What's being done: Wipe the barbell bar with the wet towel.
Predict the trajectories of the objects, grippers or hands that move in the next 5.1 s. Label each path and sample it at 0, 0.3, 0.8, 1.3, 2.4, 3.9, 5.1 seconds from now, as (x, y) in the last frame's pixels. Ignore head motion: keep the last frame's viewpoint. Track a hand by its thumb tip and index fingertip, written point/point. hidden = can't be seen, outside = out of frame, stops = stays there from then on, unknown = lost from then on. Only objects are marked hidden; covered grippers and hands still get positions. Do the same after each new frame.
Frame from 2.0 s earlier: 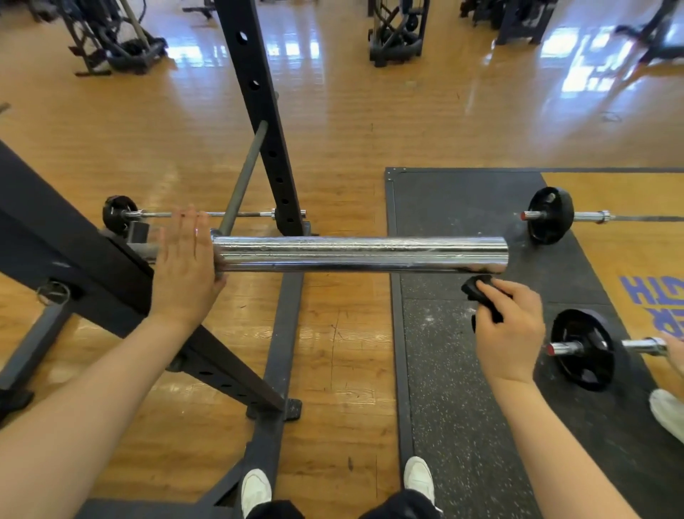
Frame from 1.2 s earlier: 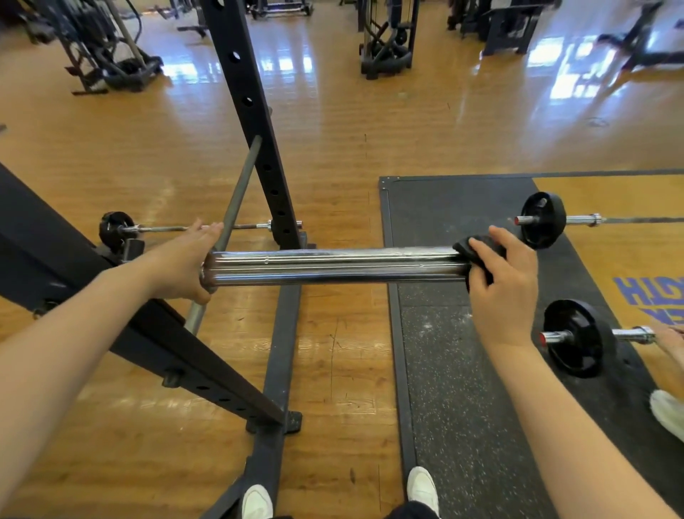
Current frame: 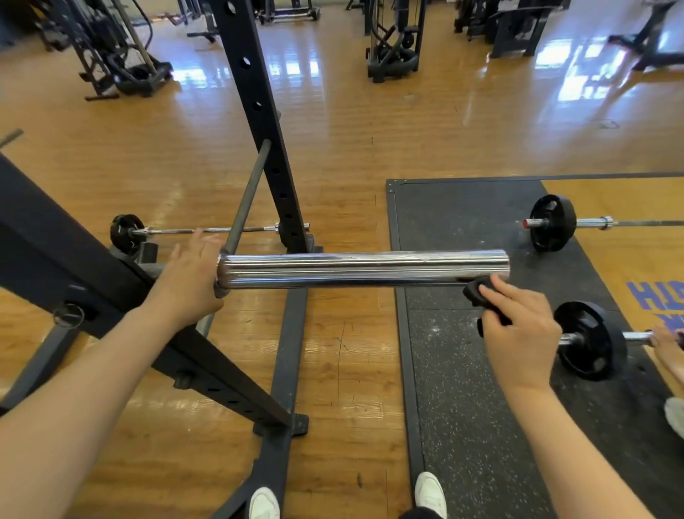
black towel: (482, 294) (486, 260) (477, 248) (480, 285) (485, 293) (474, 263) (471, 261)
left hand: (218, 292)/(223, 239) (221, 295)/(227, 247) (218, 306)/(215, 228) (222, 300)/(215, 232) (221, 299)/(226, 225) (227, 290)/(226, 215) (225, 292)/(224, 224)
right hand: (497, 303)/(488, 284) (497, 264)/(490, 244) (486, 250)/(480, 233) (493, 295)/(489, 274) (494, 302)/(490, 284) (485, 264)/(478, 248) (478, 264)/(472, 248)

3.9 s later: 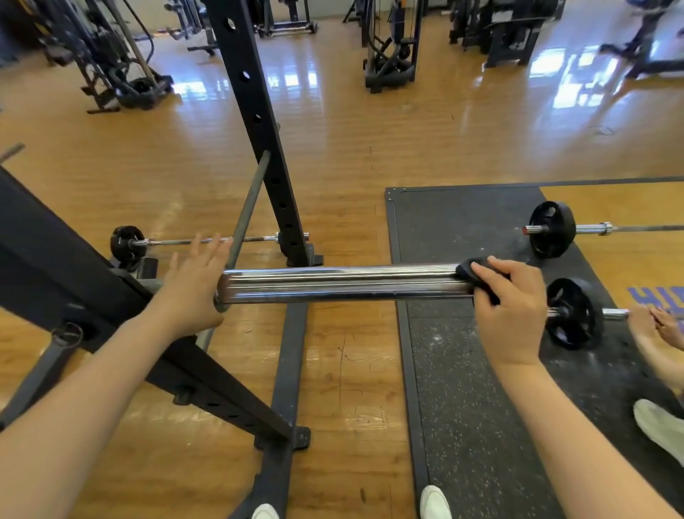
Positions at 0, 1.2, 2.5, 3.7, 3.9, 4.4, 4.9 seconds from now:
black towel: (476, 275) (473, 273) (483, 294) (472, 278) (471, 296) (484, 283) (472, 288)
left hand: (227, 304)/(226, 229) (225, 307)/(224, 238) (222, 316)/(229, 246) stops
right hand: (487, 277)/(480, 260) (480, 276)/(473, 260) (502, 298)/(490, 280) (485, 281)/(476, 263) (489, 304)/(479, 284) (493, 292)/(484, 272) (485, 295)/(477, 273)

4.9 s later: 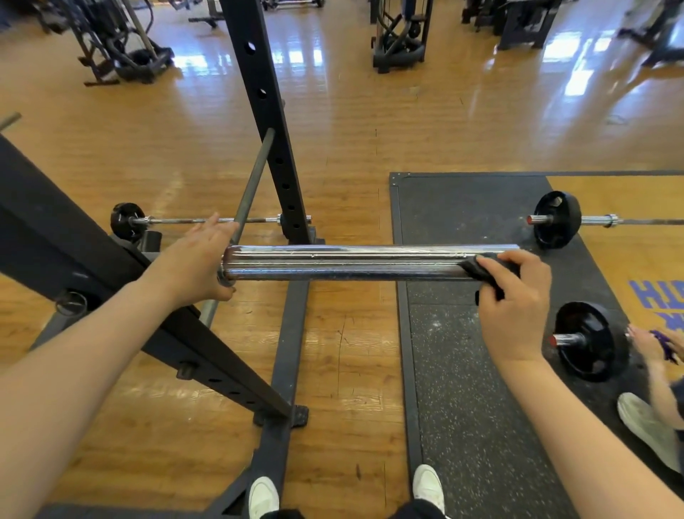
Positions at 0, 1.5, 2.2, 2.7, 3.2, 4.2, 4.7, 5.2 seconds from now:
black towel: (482, 271) (491, 254) (488, 271) (487, 283) (484, 273) (482, 263) (484, 255) (467, 248)
left hand: (232, 291)/(235, 220) (233, 295)/(223, 209) (226, 284)/(232, 214) (225, 285)/(231, 217) (225, 288)/(232, 219) (220, 299)/(216, 232) (232, 288)/(233, 235) (233, 292)/(241, 242)
right hand: (494, 279)/(487, 256) (499, 252)/(489, 242) (505, 275)/(492, 260) (505, 286)/(491, 272) (498, 272)/(486, 256) (491, 267)/(483, 249) (497, 254)/(490, 237) (479, 247)/(470, 237)

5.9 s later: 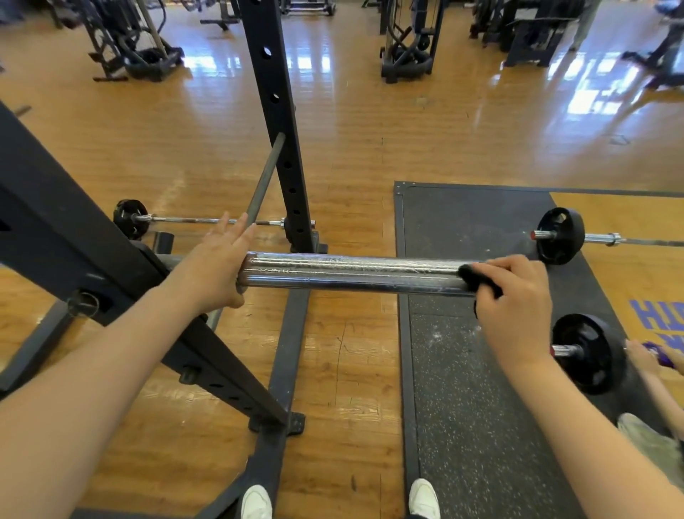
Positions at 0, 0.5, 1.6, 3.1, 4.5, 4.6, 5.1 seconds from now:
black towel: (477, 278) (470, 271) (458, 290) (503, 283) (471, 290) (503, 289) (499, 291)
right hand: (490, 278)/(479, 265) (480, 269)/(467, 261) (475, 291)/(465, 274) (514, 282)/(506, 267) (485, 291)/(475, 275) (515, 290)/(506, 272) (510, 292)/(500, 276)

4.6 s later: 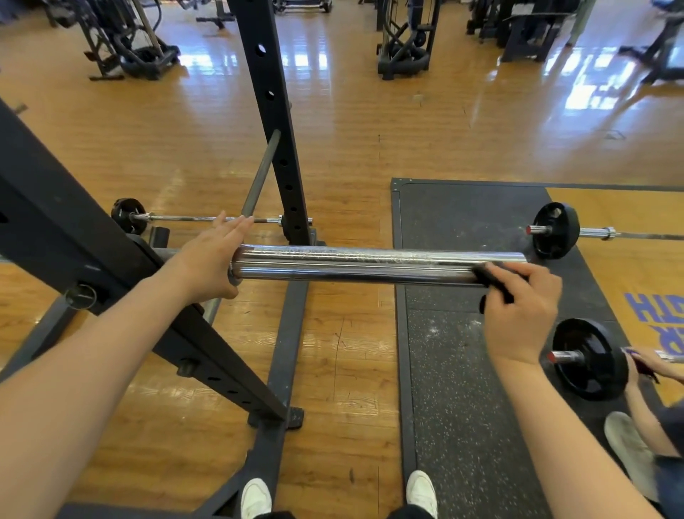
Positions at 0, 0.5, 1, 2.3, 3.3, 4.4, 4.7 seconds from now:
black towel: (491, 278) (487, 280) (473, 285) (456, 257) (443, 282) (436, 282) (435, 268)
left hand: (237, 290)/(249, 213) (238, 290)/(249, 213) (238, 291)/(250, 214) (239, 283)/(236, 217) stops
right hand: (501, 279)/(493, 262) (497, 281)/(488, 266) (477, 285)/(473, 272) (461, 257)/(452, 250) (452, 275)/(447, 265) (455, 286)/(441, 266) (459, 297)/(446, 256)

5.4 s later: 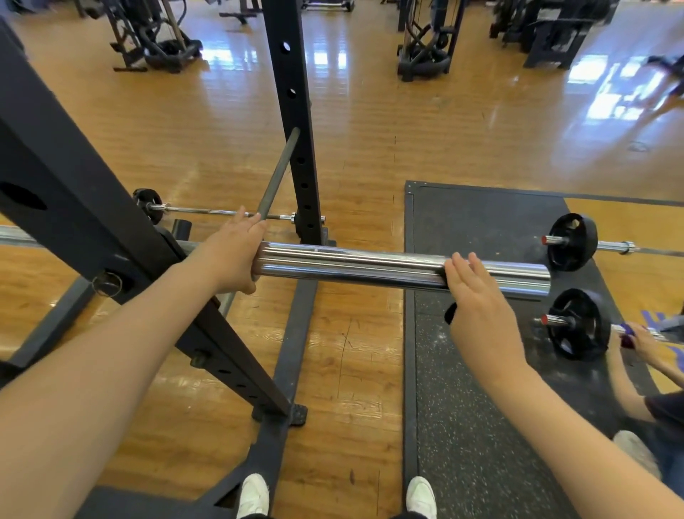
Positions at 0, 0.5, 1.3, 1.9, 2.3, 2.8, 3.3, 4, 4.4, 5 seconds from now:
black towel: (448, 280) (455, 276) (452, 273) (462, 271) (458, 269) (450, 270) (428, 277) (465, 277) (472, 276) (466, 281)
left hand: (255, 283)/(265, 217) (256, 284)/(267, 214) (256, 287)/(272, 217) (244, 290)/(245, 230) (255, 278)/(263, 224) (256, 281)/(264, 232) (258, 286)/(268, 217) (246, 291)/(248, 228) (247, 282)/(251, 224) (255, 279)/(261, 219)
right hand: (471, 311)/(457, 265) (442, 285)/(457, 255) (473, 307)/(463, 266) (479, 305)/(476, 265) (471, 302)/(467, 263) (468, 295)/(465, 257) (447, 300)/(444, 262) (481, 301)/(484, 259) (483, 302)/(493, 259) (481, 304)/(482, 262)

